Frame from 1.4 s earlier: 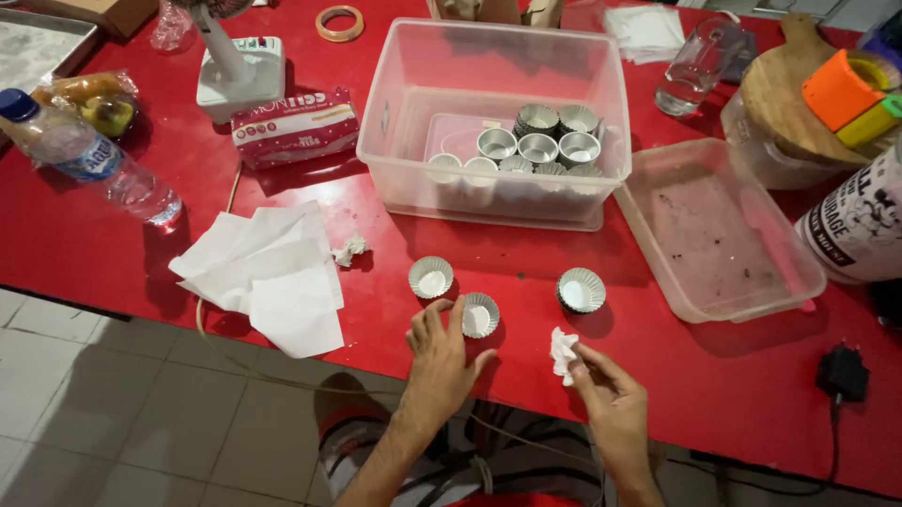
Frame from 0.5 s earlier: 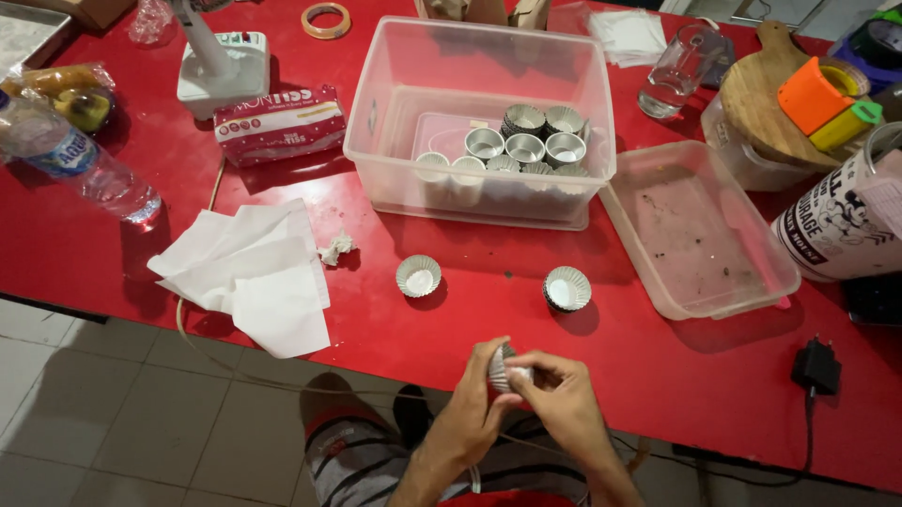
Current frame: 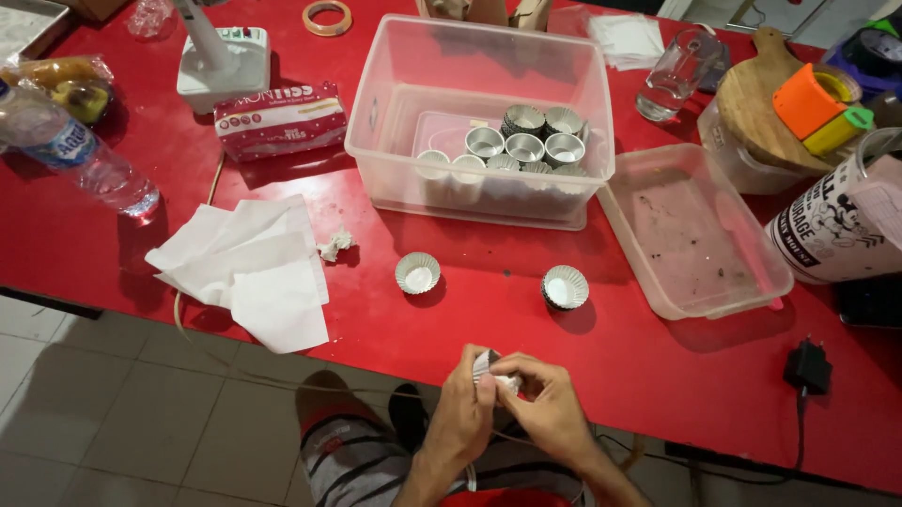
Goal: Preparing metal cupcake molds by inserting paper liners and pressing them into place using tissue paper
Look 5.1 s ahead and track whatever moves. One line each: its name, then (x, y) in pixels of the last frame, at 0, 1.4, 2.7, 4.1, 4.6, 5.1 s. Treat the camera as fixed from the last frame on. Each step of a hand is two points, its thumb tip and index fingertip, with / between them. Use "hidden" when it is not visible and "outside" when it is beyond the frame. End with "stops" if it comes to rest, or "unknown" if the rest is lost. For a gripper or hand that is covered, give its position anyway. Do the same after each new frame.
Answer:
fluted metal cupcake mold: (485, 366) (475, 383) (472, 376) (506, 370) (502, 373) (481, 351)
crumpled white tissue: (509, 382) (489, 380) (496, 406) (519, 384) (512, 360) (488, 361)
left hand: (489, 372)/(495, 368) (476, 375)/(485, 368) (467, 373)/(481, 353) (518, 397)/(501, 345) (516, 400)/(497, 343) (489, 383)/(473, 331)
right hand: (490, 382)/(484, 376) (488, 390)/(489, 381) (497, 411)/(493, 406) (528, 394)/(523, 382) (522, 367)/(518, 359) (498, 372)/(493, 370)

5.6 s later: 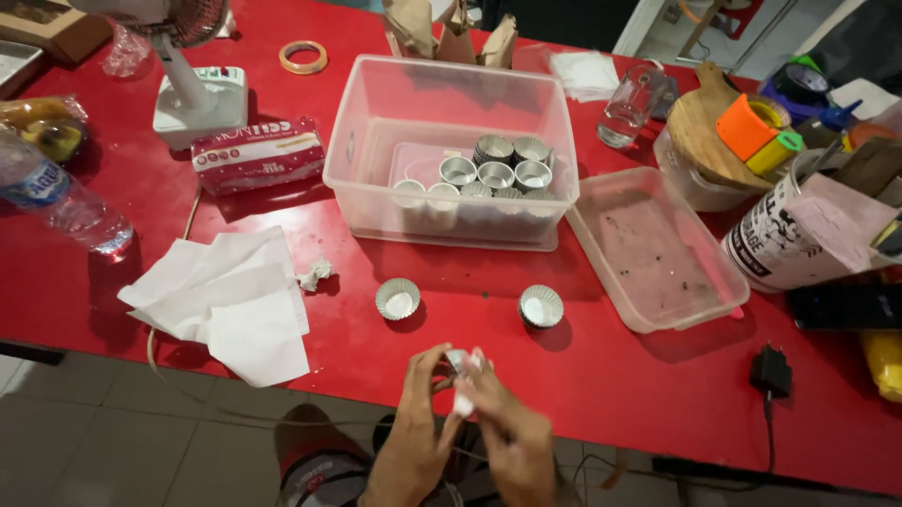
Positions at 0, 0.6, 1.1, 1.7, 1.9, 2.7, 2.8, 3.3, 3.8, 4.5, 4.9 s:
fluted metal cupcake mold: (461, 369) (474, 396) (478, 389) (472, 385) (459, 382) (457, 390) (453, 381) (460, 399) (453, 392) (460, 390) (483, 409)
crumpled white tissue: (464, 399) (467, 375) (487, 363) (500, 375) (514, 373) (477, 408) (464, 418) (468, 410) (471, 423) (481, 412) (501, 379)
left hand: (466, 396)/(450, 348) (484, 418)/(469, 363) (492, 417)/(466, 358) (481, 411)/(459, 356) (472, 406)/(450, 354) (472, 419)/(451, 361) (455, 408)/(441, 355) (479, 420)/(459, 370) (458, 421)/(447, 364) (466, 416)/(451, 364) (489, 438)/(475, 376)
right hand: (473, 406)/(453, 382) (478, 375)/(454, 358) (496, 370)/(475, 353) (498, 376)/(484, 361) (525, 382)/(515, 345) (481, 417)/(474, 376) (476, 434)/(467, 399) (484, 405)/(455, 396) (485, 426)/(466, 407) (495, 415)/(470, 400) (508, 388)/(498, 402)

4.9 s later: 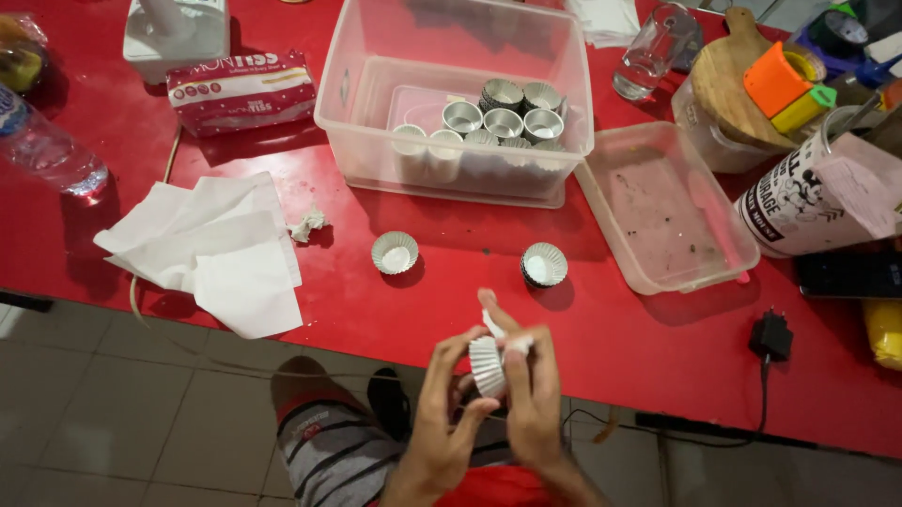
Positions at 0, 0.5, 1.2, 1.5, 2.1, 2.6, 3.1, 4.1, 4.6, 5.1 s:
fluted metal cupcake mold: (488, 366) (499, 364) (491, 369) (468, 349) (483, 358) (491, 361) (481, 345) (452, 348) (463, 352) (442, 382)
crumpled white tissue: (507, 337) (528, 366) (499, 343) (489, 364) (474, 335) (501, 328) (502, 368) (466, 376) (475, 368) (457, 377)
left hand: (493, 395)/(480, 333) (502, 388)/(484, 329) (495, 400)/(475, 325) (476, 376)/(452, 306) (487, 378)/(473, 322) (492, 388)/(481, 324) (495, 367)/(473, 327) (461, 374)/(450, 330) (471, 379)/(458, 327) (428, 381)/(450, 345)
right hand: (514, 346)/(504, 359) (530, 372)/(514, 333) (517, 358)/(516, 352) (501, 371)/(476, 352) (488, 336)/(458, 318) (510, 330)/(488, 324) (509, 378)/(498, 341) (479, 389)/(453, 353) (477, 384)/(449, 355) (465, 387)/(439, 354)

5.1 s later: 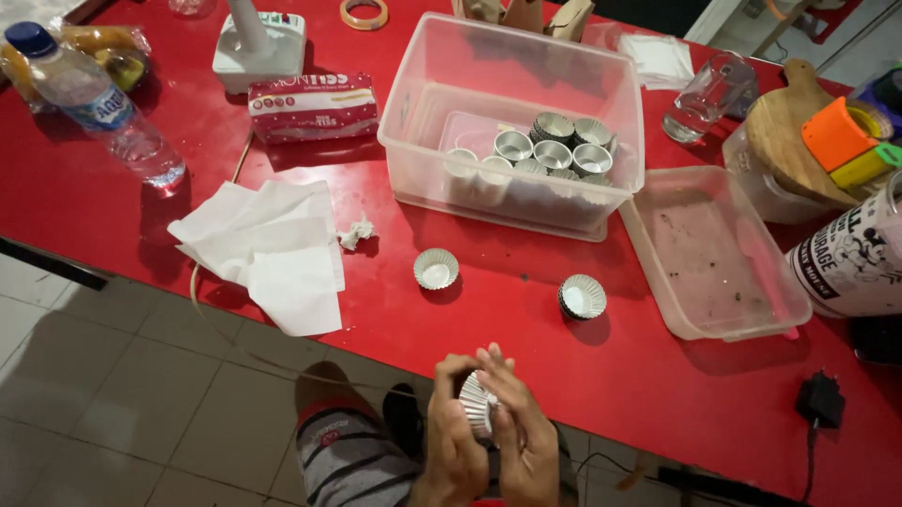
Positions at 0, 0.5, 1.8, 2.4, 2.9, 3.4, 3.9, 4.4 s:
fluted metal cupcake mold: (476, 403) (473, 398) (504, 389) (485, 374) (496, 375) (502, 390) (518, 397) (511, 410)
crumpled white tissue: (492, 400) hidden (513, 377) (500, 393) (519, 395) (518, 390) (528, 391) (513, 393)
left hand: (463, 400)/(486, 367) (451, 374)/(479, 376) (497, 394)/(496, 377) (498, 394)/(478, 370) (500, 394)/(481, 373) (514, 410)/(499, 365) (523, 422)/(511, 359) (513, 421)/(505, 362)
right hand: (499, 411)/(476, 374) (498, 419)/(475, 378) (526, 383)/(497, 362) (512, 409)/(494, 369) (523, 399)/(502, 360) (523, 393)/(501, 366) (534, 380)/(505, 359) (522, 398)/(519, 349)

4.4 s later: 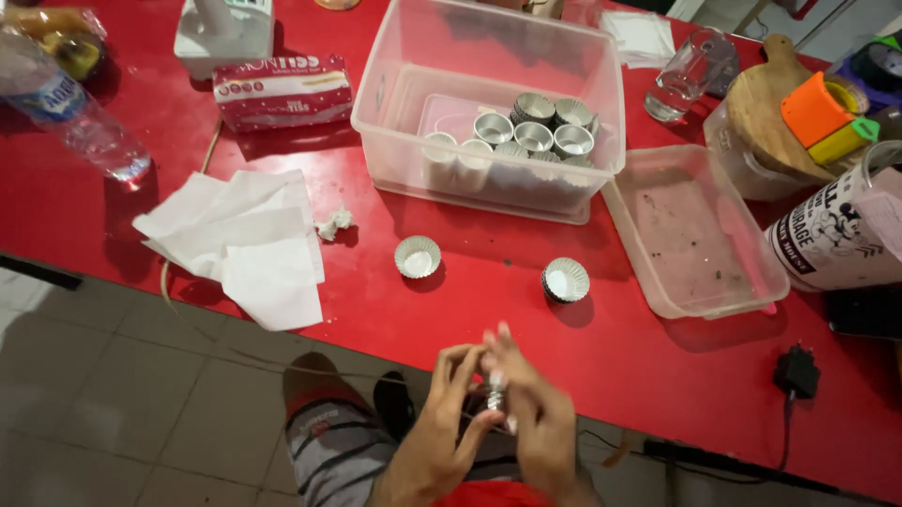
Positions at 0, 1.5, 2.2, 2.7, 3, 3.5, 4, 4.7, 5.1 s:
fluted metal cupcake mold: (496, 394) (470, 373) (470, 355) (471, 352) (477, 350) (479, 364) (468, 377) (471, 368) (462, 364)
crumpled white tissue: (498, 377) (507, 358) (477, 391) (485, 359) (478, 369) (518, 366) (497, 389) (507, 388) (500, 384)
left hand: (498, 405)/(489, 346) (444, 367)/(484, 355) (455, 354)/(469, 351) (463, 386)/(488, 331) (473, 371)/(487, 337) (464, 365)/(494, 353) (451, 374)/(477, 356) (463, 374)/(465, 336) (436, 366)/(458, 336)
right hand: (506, 382)/(503, 333) (510, 360)/(517, 353) (473, 383)/(476, 377) (480, 352)/(478, 350) (474, 364)/(474, 361) (515, 361)/(506, 359) (497, 385)/(489, 378) (503, 385)/(503, 384) (495, 380)/(486, 378)

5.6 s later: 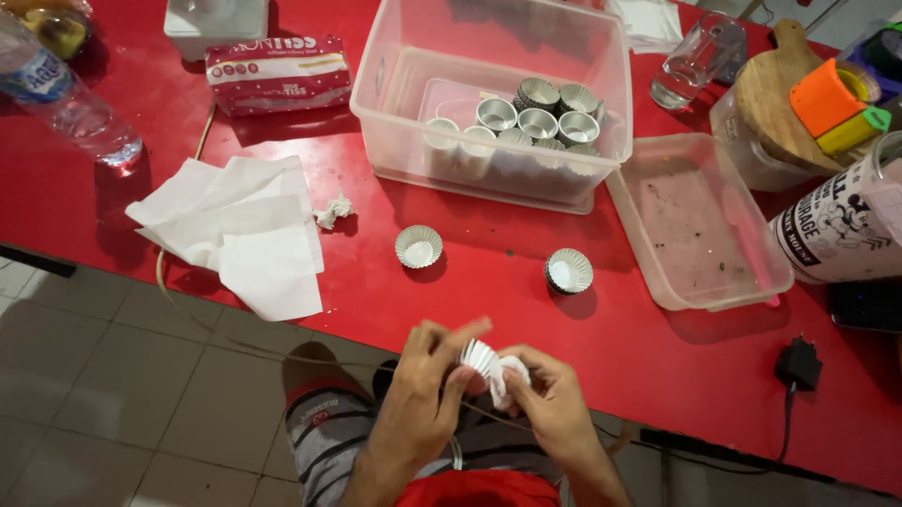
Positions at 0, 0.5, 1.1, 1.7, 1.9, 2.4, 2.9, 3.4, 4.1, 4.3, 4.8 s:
fluted metal cupcake mold: (478, 362) (460, 367) (458, 359) (468, 361) (460, 360) (468, 356) (465, 350) (466, 353) (467, 362) (473, 362) (464, 367)
crumpled white tissue: (509, 379) (493, 386) (486, 388) (501, 389) (493, 383) (501, 385) (495, 381) (494, 388) (501, 390) (500, 383) (493, 402)
left hand: (470, 365)/(485, 322) (448, 360)/(445, 314) (454, 359)/(444, 310) (449, 360)/(451, 326) (452, 362)/(449, 328) (454, 370)/(433, 316) (467, 363)/(454, 324) (470, 361)/(459, 320) (462, 362)/(466, 325) (472, 368)/(470, 318) (458, 367)/(468, 348)
right hand: (500, 368)/(490, 371) (486, 382)/(474, 377) (485, 378)/(470, 378) (495, 379)/(483, 387) (493, 373)/(486, 382) (494, 373)/(482, 375) (490, 373)/(477, 371) (489, 381)/(476, 340) (492, 379)/(483, 356) (492, 374)/(480, 359) (486, 397)/(469, 381)

